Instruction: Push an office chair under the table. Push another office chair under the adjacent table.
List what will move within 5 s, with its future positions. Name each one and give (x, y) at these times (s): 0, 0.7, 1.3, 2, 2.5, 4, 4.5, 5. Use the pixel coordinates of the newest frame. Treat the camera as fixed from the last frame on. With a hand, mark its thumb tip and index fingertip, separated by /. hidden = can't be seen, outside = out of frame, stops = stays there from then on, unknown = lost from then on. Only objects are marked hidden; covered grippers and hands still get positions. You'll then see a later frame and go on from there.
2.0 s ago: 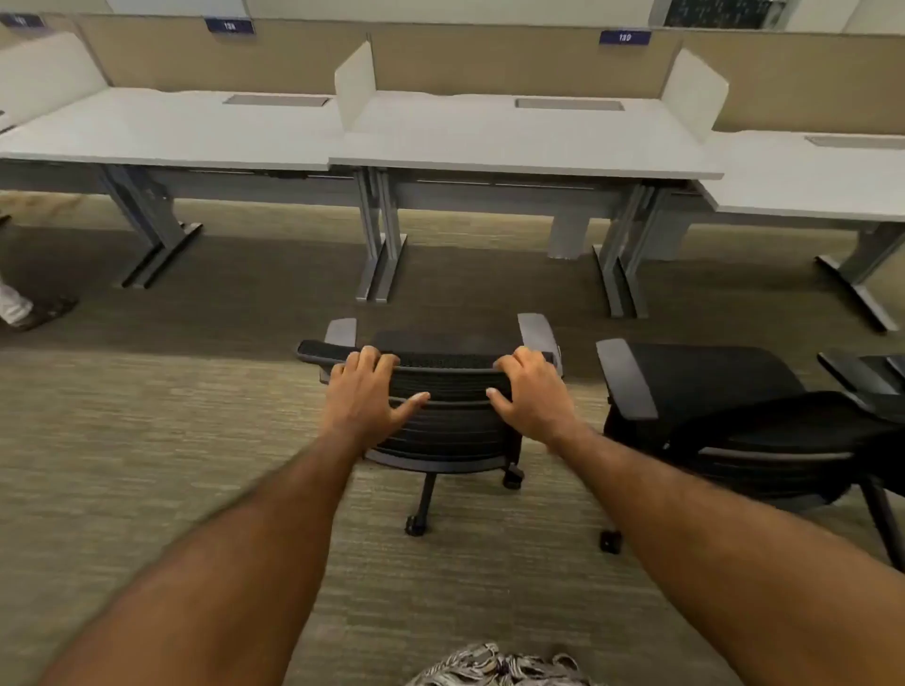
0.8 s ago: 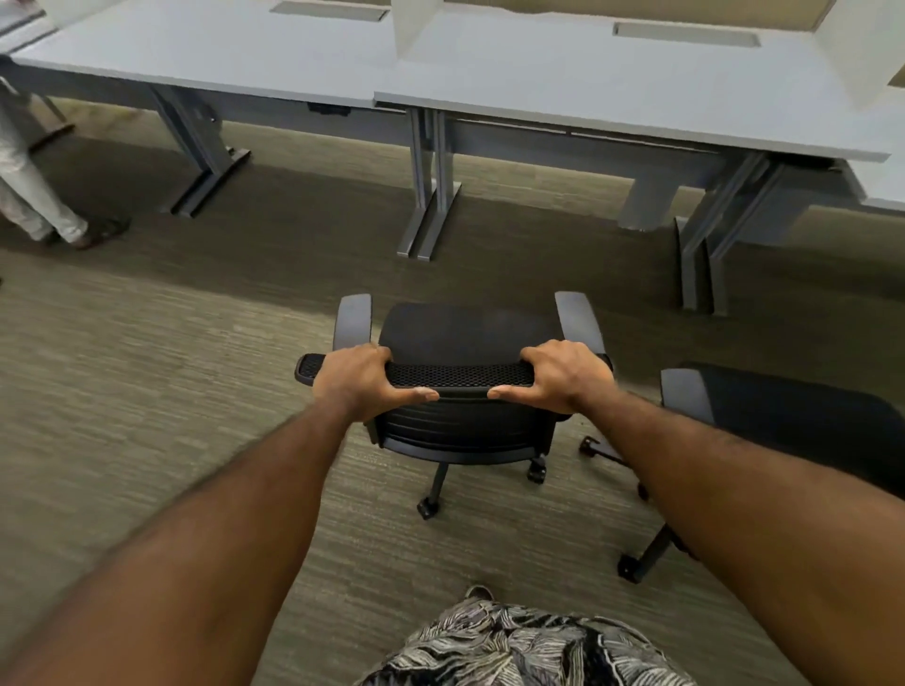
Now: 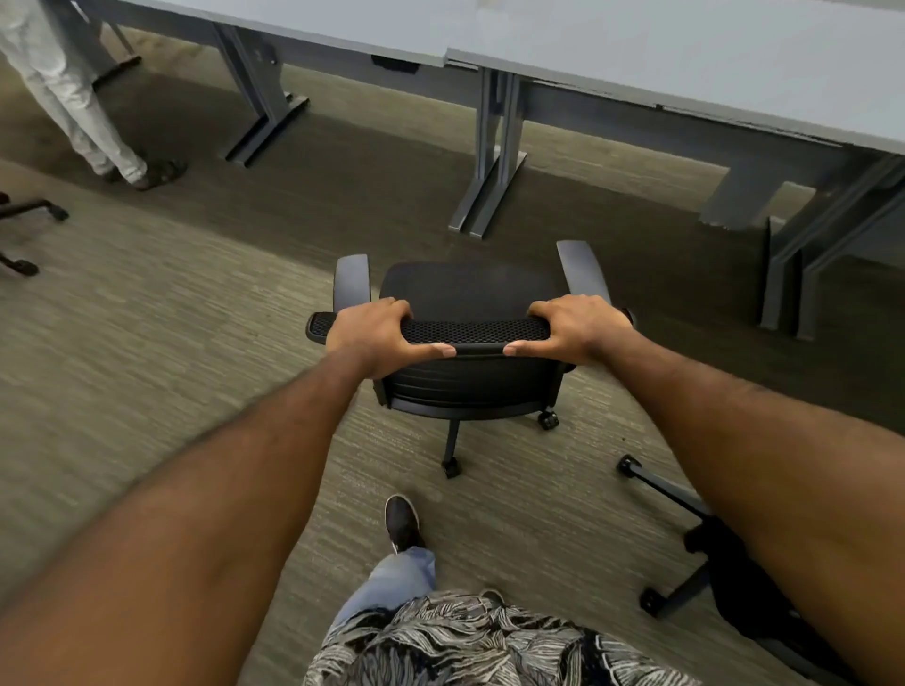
black mesh office chair: (467, 354) (420, 288) (383, 239) (338, 195) (317, 174) (297, 146) (352, 134) (352, 134)
left hand: (458, 344)/(412, 320) (362, 206)/(335, 210) (322, 124)/(299, 139) (237, 59)/(228, 77) (197, 25)/(202, 44) outside (242, 21)/(290, 20) (300, 120)/(373, 121)
right hand: (502, 344)/(526, 321) (398, 206)/(433, 205) (354, 129)/(384, 133) (267, 65)/(307, 78) (223, 31)/(268, 49) outside/(235, 2) (255, 21)/(312, 29) (320, 170)/(373, 181)

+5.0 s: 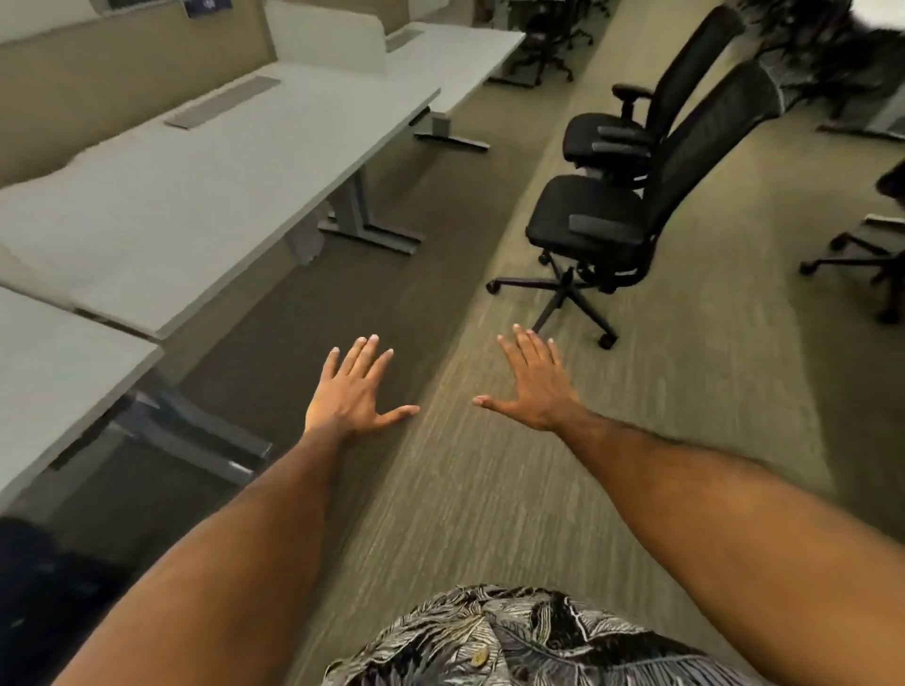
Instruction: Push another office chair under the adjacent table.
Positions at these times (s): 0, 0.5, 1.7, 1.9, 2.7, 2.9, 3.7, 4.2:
black mesh office chair: (629, 219) (629, 219) (629, 219) (629, 219) (629, 219) (629, 219) (621, 210) (606, 209)
left hand: (419, 405)/(389, 350) (638, 268)/(619, 222) (870, 131)/(834, 98) (851, 107)/(815, 77) (806, 83)/(764, 64) (797, 95)/(762, 70) (770, 87)/(739, 119) (752, 84)/(729, 116)
right hand: (476, 396)/(506, 332) (686, 275)/(733, 235) (890, 124)/outside (870, 106)/(885, 74) (820, 75)/(808, 52) (798, 66)/(782, 43) (754, 71)/(730, 86) (729, 67)/(709, 81)

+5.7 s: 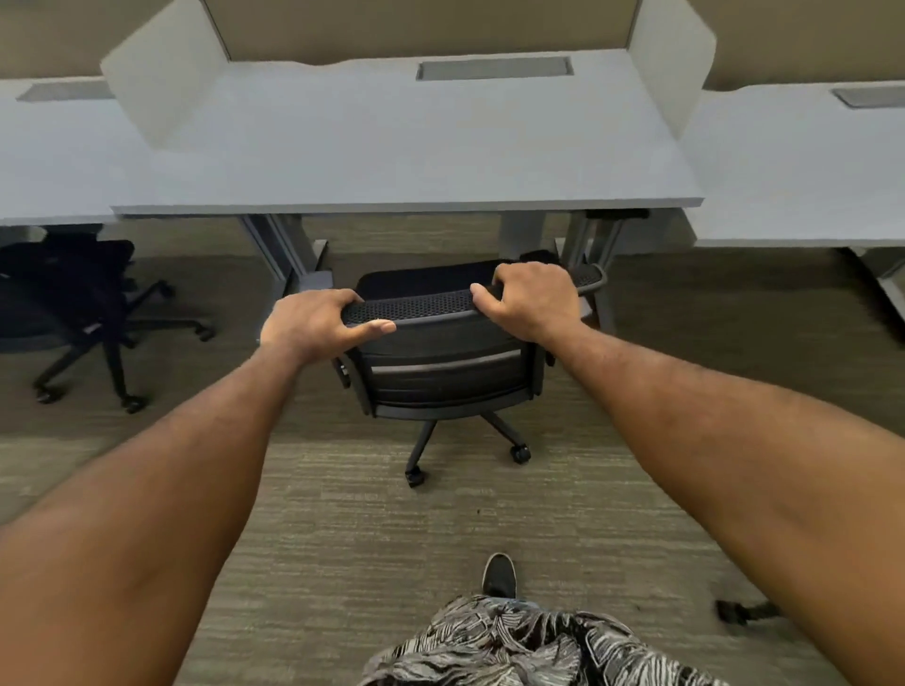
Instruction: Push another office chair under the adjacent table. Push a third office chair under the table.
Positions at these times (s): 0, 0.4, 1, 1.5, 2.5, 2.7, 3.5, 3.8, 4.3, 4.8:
black mesh office chair: (447, 356) (433, 326) (426, 295) (423, 290) (444, 270) stops
left hand: (393, 318)/(360, 310) (363, 241)/(341, 242) (331, 174)/(325, 173) (309, 168)/(307, 183) (542, 357)/(564, 297) (660, 506)/(681, 429) outside outside unknown
right hand: (470, 280)/(505, 296) (437, 217)/(457, 188) (397, 167)/(427, 155) (379, 165)/(414, 190) (630, 427)/(705, 404) (753, 607)/(852, 603) outside outside unknown

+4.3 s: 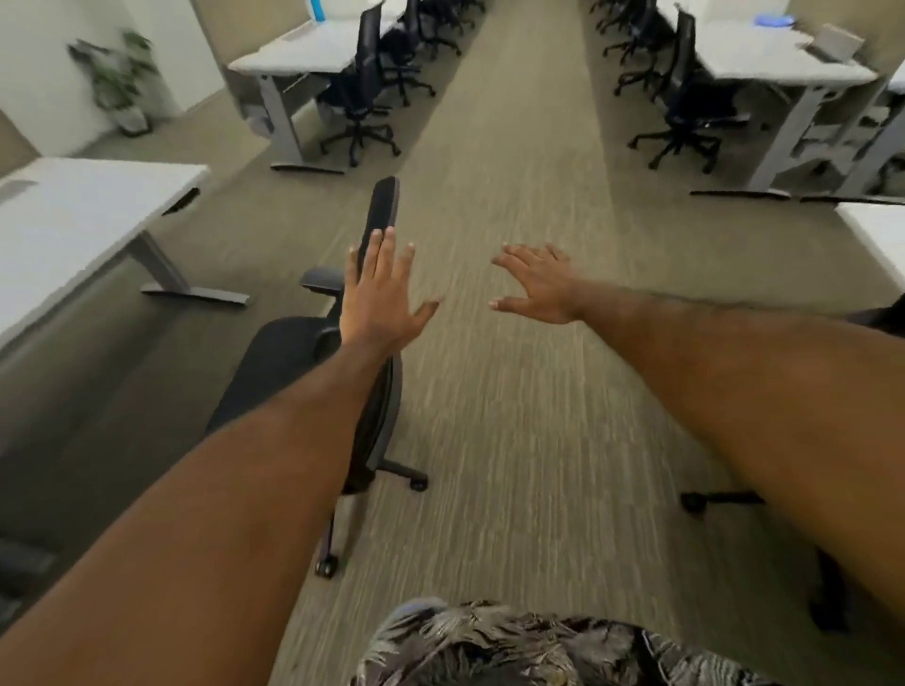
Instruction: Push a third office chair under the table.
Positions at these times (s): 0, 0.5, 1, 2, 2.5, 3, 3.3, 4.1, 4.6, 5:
black mesh office chair: (332, 368) (332, 368) (332, 368) (317, 346) (263, 310) (218, 280) (190, 265) (109, 253) (100, 241) (98, 225)
left hand: (436, 294)/(402, 244) (363, 226)/(318, 198) (336, 232)/(278, 224) (329, 240)/(290, 285) (243, 214)/(208, 255) (185, 188)/(154, 229) (152, 171)/(123, 213) (47, 178)/(22, 215) (38, 179)/(14, 220) (38, 186)/(2, 213)
right hand: (489, 300)/(493, 255) (395, 205)/(385, 169) (362, 205)/(341, 182) (326, 192)/(329, 211) (251, 183)/(266, 194) (191, 163)/(207, 175) (157, 155)/(174, 169) (77, 159)/(100, 174) (72, 160)/(92, 173) (70, 157)/(62, 146)

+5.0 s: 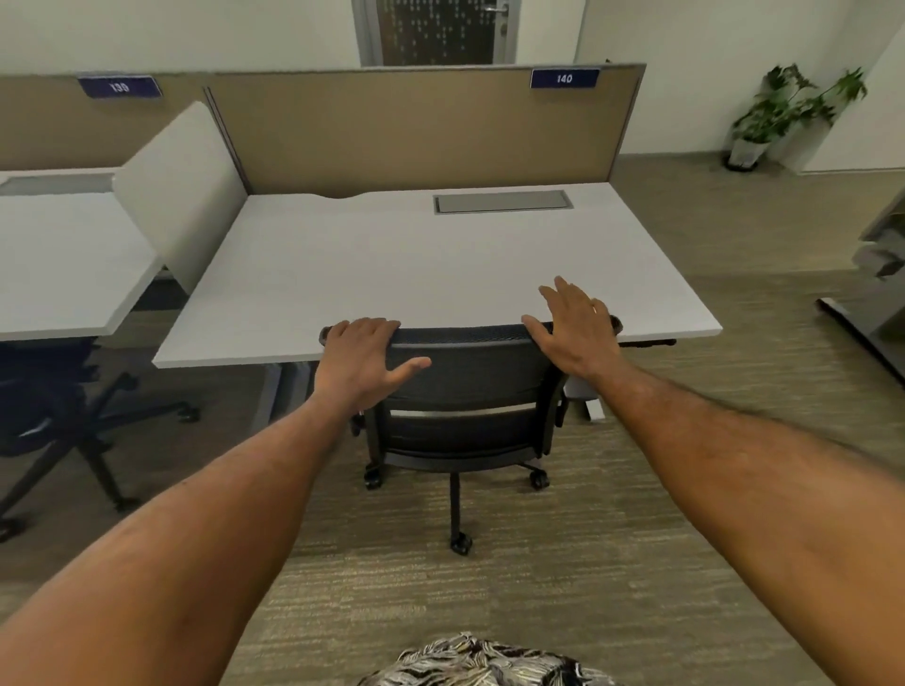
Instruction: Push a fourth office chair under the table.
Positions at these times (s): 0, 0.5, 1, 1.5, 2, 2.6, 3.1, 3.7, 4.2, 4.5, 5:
black mesh office chair: (460, 403) outside stops
left hand: (429, 355)/(395, 333) (278, 404)/(216, 343) outside outside outside outside outside outside outside outside outside
right hand: (527, 316)/(545, 287) (367, 343)/(377, 286) (47, 482)/(45, 392) outside outside outside outside outside outside outside outside

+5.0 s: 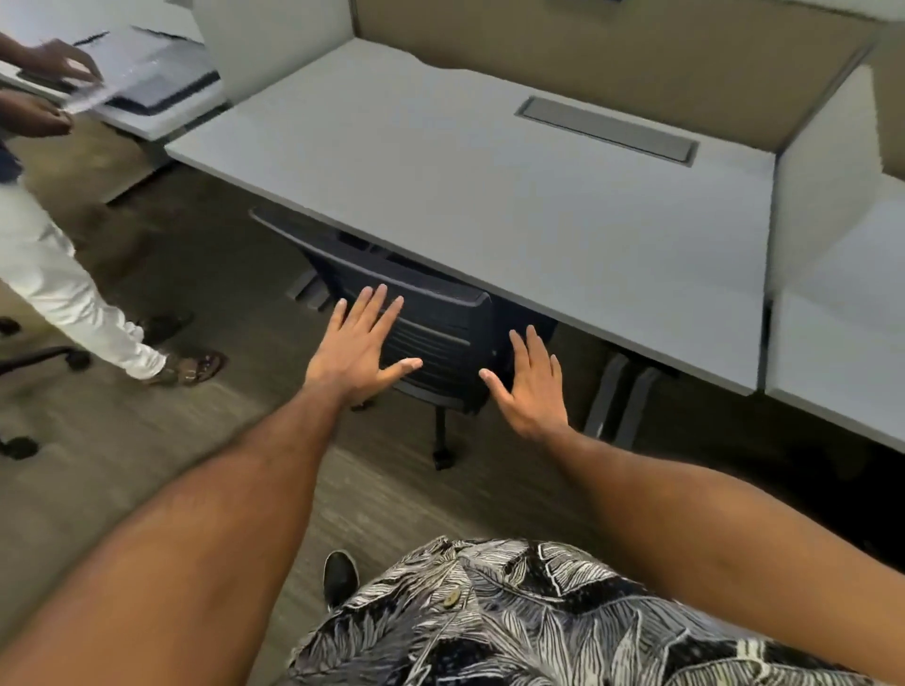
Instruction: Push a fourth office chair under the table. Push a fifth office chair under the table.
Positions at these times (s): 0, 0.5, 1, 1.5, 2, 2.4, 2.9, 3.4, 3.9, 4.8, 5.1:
black mesh office chair: (421, 337) (413, 341) (406, 337) (399, 313) (387, 297) (404, 285) (404, 285) (404, 285) (404, 285) hidden hidden
black mesh office chair: (853, 474) (853, 474) (853, 474) (853, 474) (853, 474) (853, 474) (853, 474) (853, 474) (853, 474) (853, 474) outside
left hand: (420, 356)/(396, 295) (360, 268)/(357, 226) (366, 257)/(371, 251) (368, 236)/(374, 232) (366, 242)/(388, 235) (451, 289)/(492, 249) (534, 519)/(608, 479) outside outside outside outside
right hand: (486, 369)/(518, 332) (417, 257)/(461, 242) (397, 246)/(432, 290) (399, 227)/(434, 268) (409, 230)/(449, 250) (487, 328)/(550, 340) (564, 594)/(645, 652) outside outside outside outside

